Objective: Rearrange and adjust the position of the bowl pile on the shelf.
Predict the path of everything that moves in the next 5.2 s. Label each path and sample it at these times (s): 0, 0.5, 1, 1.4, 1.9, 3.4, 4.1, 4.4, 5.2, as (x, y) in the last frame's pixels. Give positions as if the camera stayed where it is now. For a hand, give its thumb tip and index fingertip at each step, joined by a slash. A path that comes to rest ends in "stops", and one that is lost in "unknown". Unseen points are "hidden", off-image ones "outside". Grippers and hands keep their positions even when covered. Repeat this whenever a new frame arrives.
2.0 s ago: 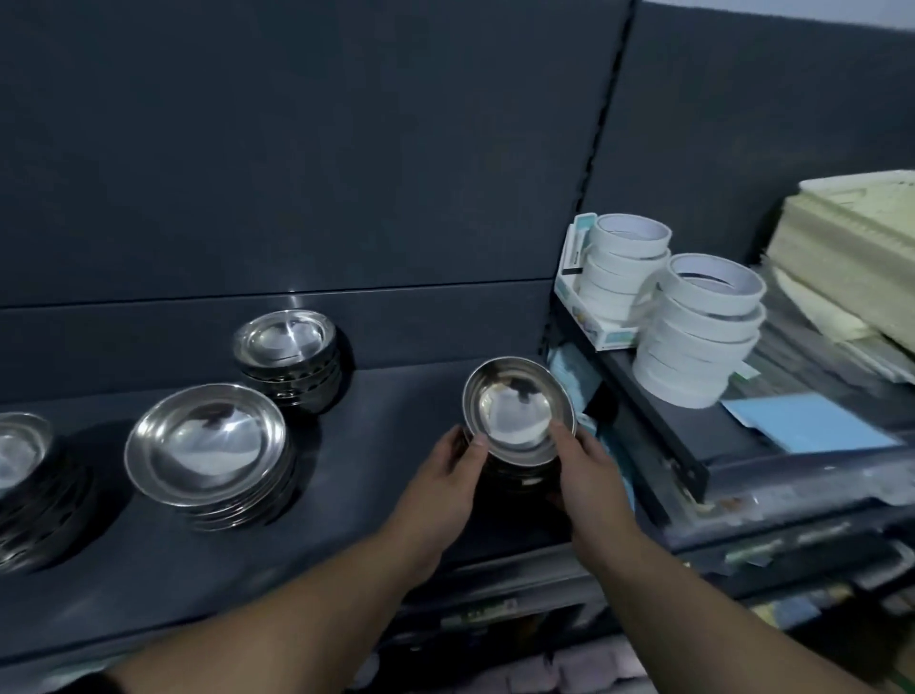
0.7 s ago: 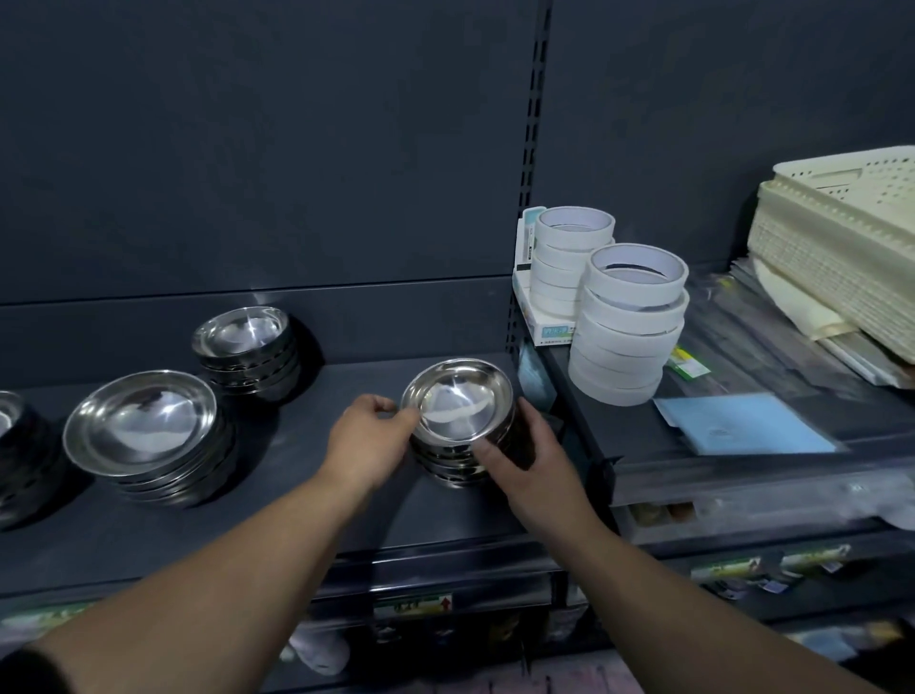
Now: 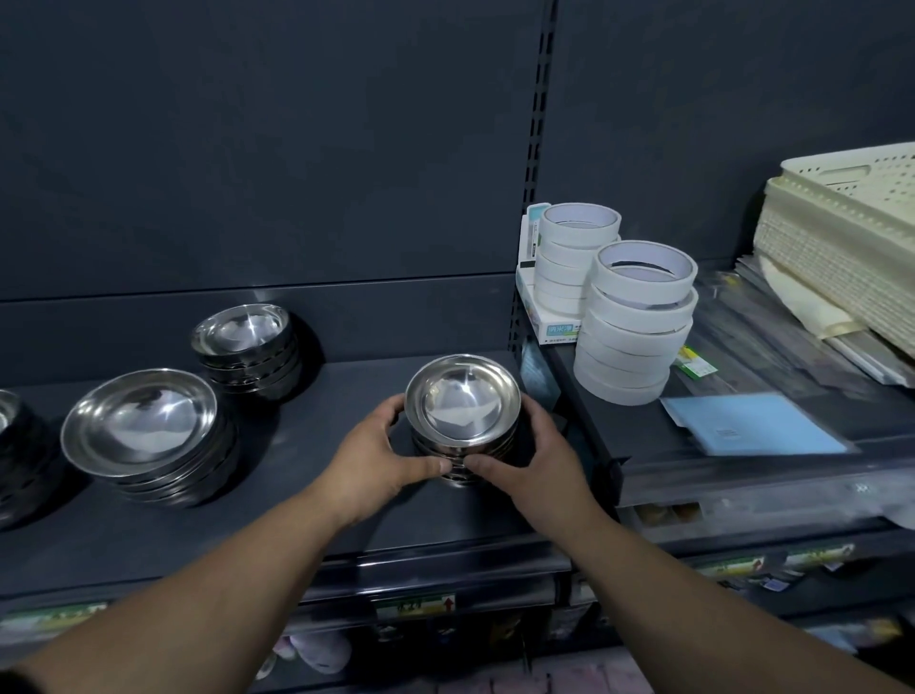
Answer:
stack of steel bowls: (462, 416) (466, 416) (470, 409) (469, 410) (468, 410) (361, 418) (361, 415) (377, 412) (377, 412)
left hand: (452, 471)/(422, 396) (455, 487)/(422, 419) (471, 464)/(423, 391) (476, 455)/(435, 399) (464, 464)/(430, 402) (338, 489)/(318, 427) (346, 469)/(326, 403) (338, 489)/(296, 429) (81, 415)/(79, 413)
right hand: (471, 463)/(502, 392) (468, 482)/(503, 403) (472, 475)/(512, 400) (470, 468)/(505, 392) (459, 471)/(502, 392) (367, 485)/(400, 409) (380, 467)/(408, 399) (387, 489)/(419, 461) (214, 439)/(237, 408)

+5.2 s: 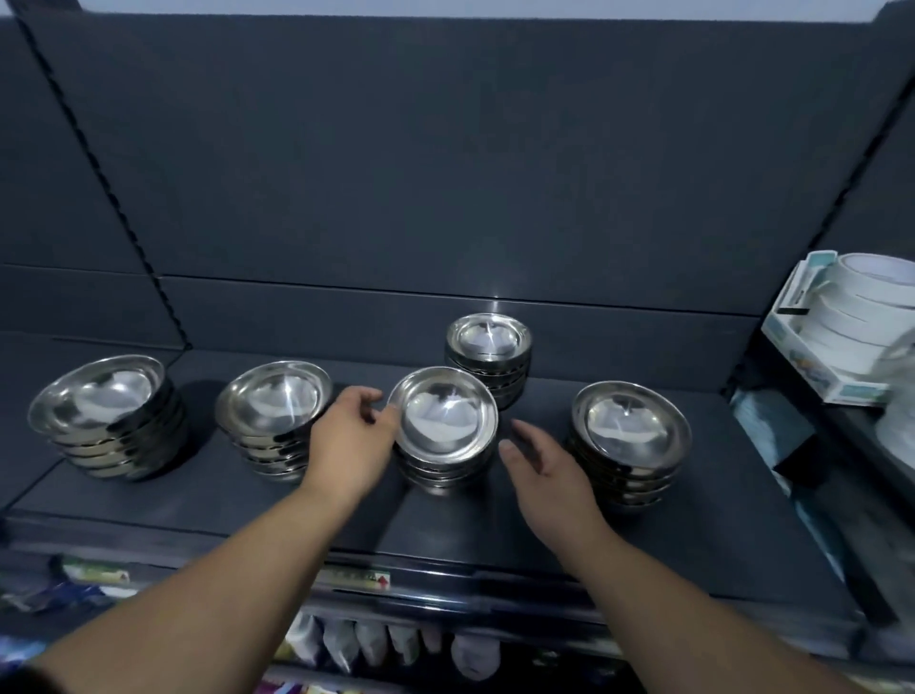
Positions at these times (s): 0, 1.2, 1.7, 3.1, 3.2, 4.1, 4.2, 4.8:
stack of steel bowls: (489, 356) (489, 356) (489, 356) (484, 355) (484, 354) (715, 372) (772, 426) (775, 483)
left hand: (393, 400)/(380, 395) (388, 398)/(390, 377) (388, 400)/(411, 392) (480, 360)/(472, 337) (480, 359)/(473, 331) (716, 364)/(698, 345) (770, 424)/(756, 396) (782, 517)/(724, 450)
right hand: (502, 442)/(509, 415) (482, 422)/(490, 402) (478, 421)/(478, 399) (512, 384)/(500, 318) (511, 384)/(503, 313) (752, 432)/(756, 323) (798, 497)/(806, 378) (754, 530)/(820, 460)

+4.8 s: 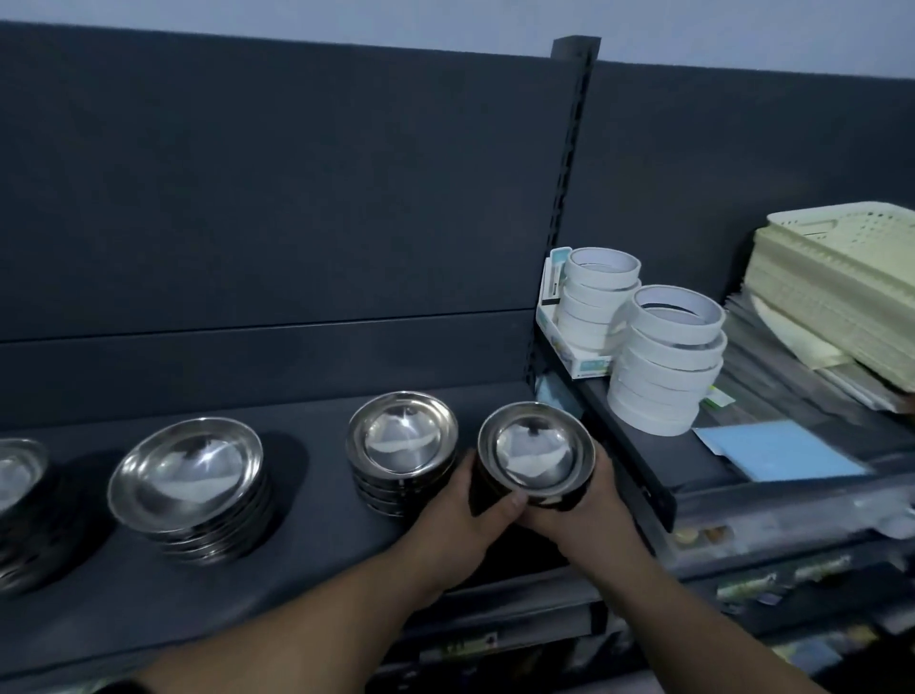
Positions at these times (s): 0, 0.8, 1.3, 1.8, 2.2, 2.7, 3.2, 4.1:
stack of steel bowls: (29, 511) (29, 511) (29, 511) (29, 511) (29, 511) (29, 511) (29, 511) outside
left hand: (526, 494)/(492, 440) (511, 528)/(470, 464) (528, 527)/(469, 456) (527, 528)/(471, 457) (523, 526)/(469, 455) (430, 580)/(430, 566) outside outside
right hand: (508, 511)/(558, 433) (522, 516)/(569, 440) (526, 506)/(563, 433) (528, 504)/(557, 431) (527, 524)/(561, 466) (432, 577)/(433, 553) (84, 656)/(122, 599) outside/(22, 488)

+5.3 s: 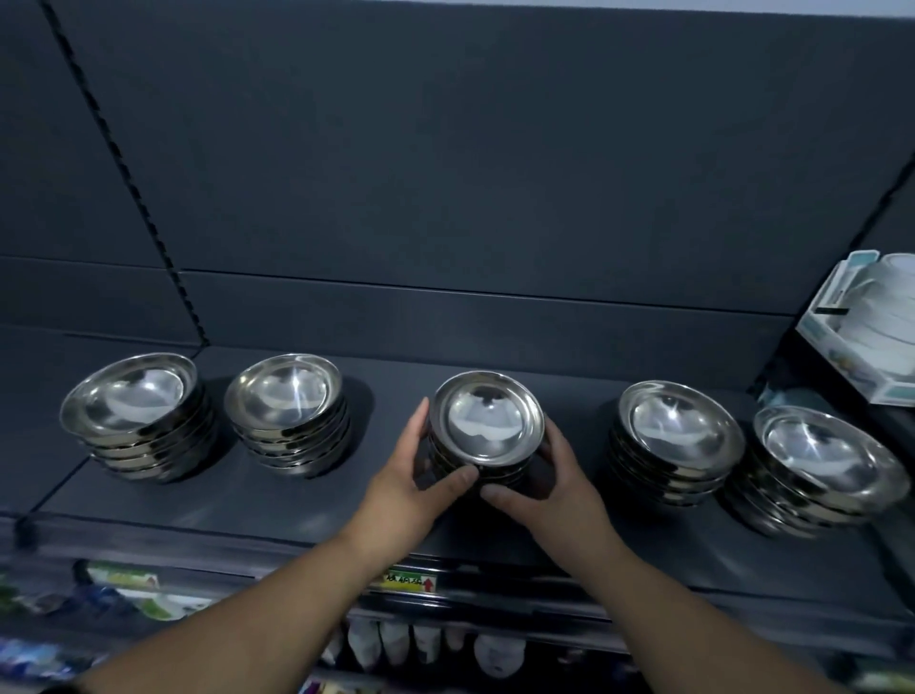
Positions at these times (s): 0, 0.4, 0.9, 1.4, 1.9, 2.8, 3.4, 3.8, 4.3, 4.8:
stack of steel bowls: (675, 444) (675, 444) (675, 444) (675, 444) (657, 433) (582, 421) stops
stack of steel bowls: (815, 471) (815, 471) (815, 471) (815, 471) (815, 471) (815, 471) (815, 471) (792, 468) (765, 453) (764, 450)
stack of steel bowls: (486, 429) (448, 418) (438, 418) stops
left hand: (475, 477)/(432, 401) (430, 460)/(398, 392) (446, 515)/(433, 507) (612, 497)/(557, 434) (652, 504)/(601, 422) (563, 481)/(521, 410) (745, 529)/(690, 485) (805, 507)/(728, 433) (803, 502)/(693, 418) (773, 498)/(700, 419)
right hand: (483, 498)/(523, 417) (454, 467)/(490, 395) (479, 495)/(513, 453) (647, 513)/(680, 525) (644, 512)/(680, 495) (584, 483)/(620, 424) (781, 562)/(817, 567) (783, 546)/(820, 477) (775, 507)/(797, 434) (782, 503)/(822, 437)

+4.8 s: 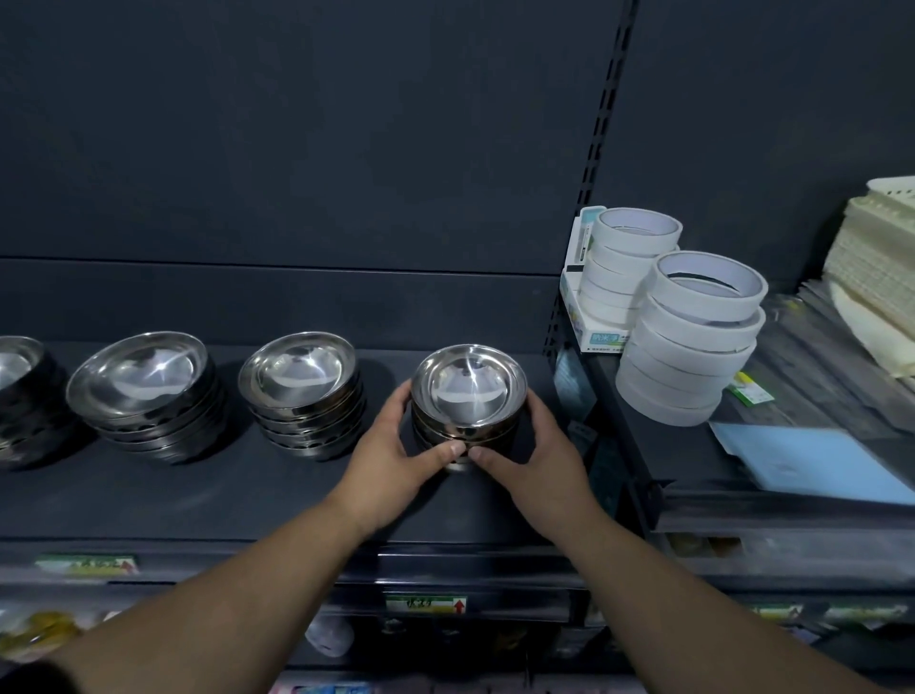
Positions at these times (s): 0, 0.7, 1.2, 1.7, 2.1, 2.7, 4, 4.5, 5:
left hand: (464, 449)/(423, 378) (452, 451)/(420, 378) (455, 433)/(408, 360) (451, 442)/(409, 366) (460, 458)/(398, 382) (450, 465)/(413, 395) (303, 486)/(269, 406) (348, 514)/(330, 525) (454, 483)/(420, 405)
right hand: (473, 453)/(509, 385) (470, 458)/(506, 384) (475, 436)/(516, 375) (476, 449)/(512, 381) (469, 483)/(529, 400) (477, 457)/(512, 402) (314, 488)/(364, 407) (398, 497)/(417, 488) (469, 485)/(515, 409)

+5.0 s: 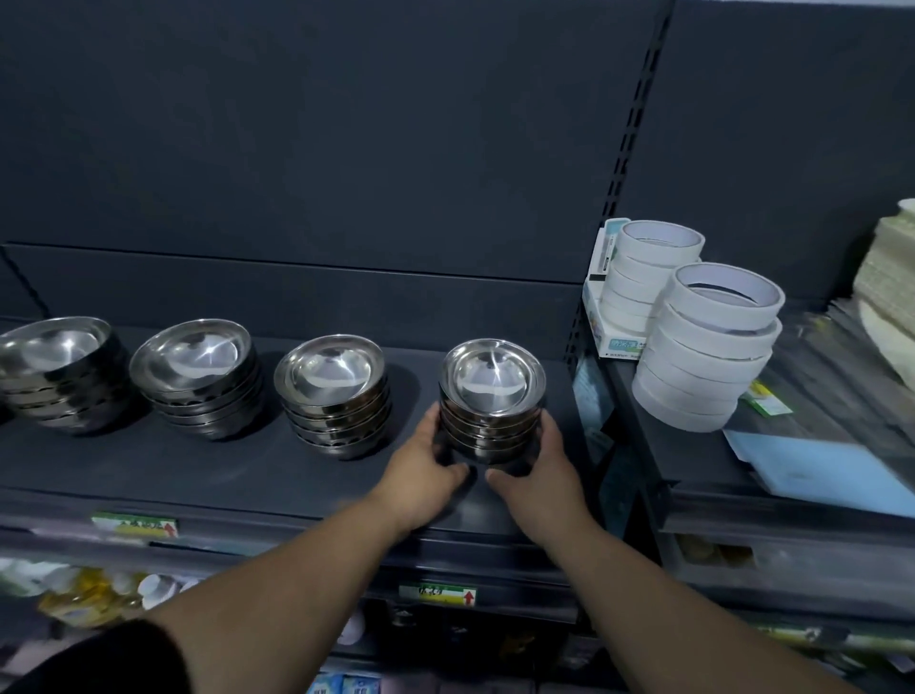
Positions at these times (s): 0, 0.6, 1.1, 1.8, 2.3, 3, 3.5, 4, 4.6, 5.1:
stack of steel bowls: (197, 376) (197, 376) (197, 376) (197, 370) (192, 376) (196, 375) (177, 383) (163, 379) (167, 379) (167, 389)
left hand: (470, 474)/(441, 400) (458, 491)/(437, 439) (206, 463)/(186, 487) (84, 427)/(44, 364) (83, 426)/(47, 367) (131, 461)/(138, 404) (155, 442)/(143, 370) (150, 405)/(140, 344) (149, 405)/(138, 345) (62, 479)/(77, 450)
right hand: (484, 477)/(533, 408) (480, 500)/(506, 476) (250, 489)/(276, 461) (153, 424)/(246, 370) (152, 426)/(245, 374) (176, 449)/(266, 380) (156, 457)/(243, 380) (166, 408)/(233, 349) (164, 417)/(244, 358) (128, 479)/(172, 460)

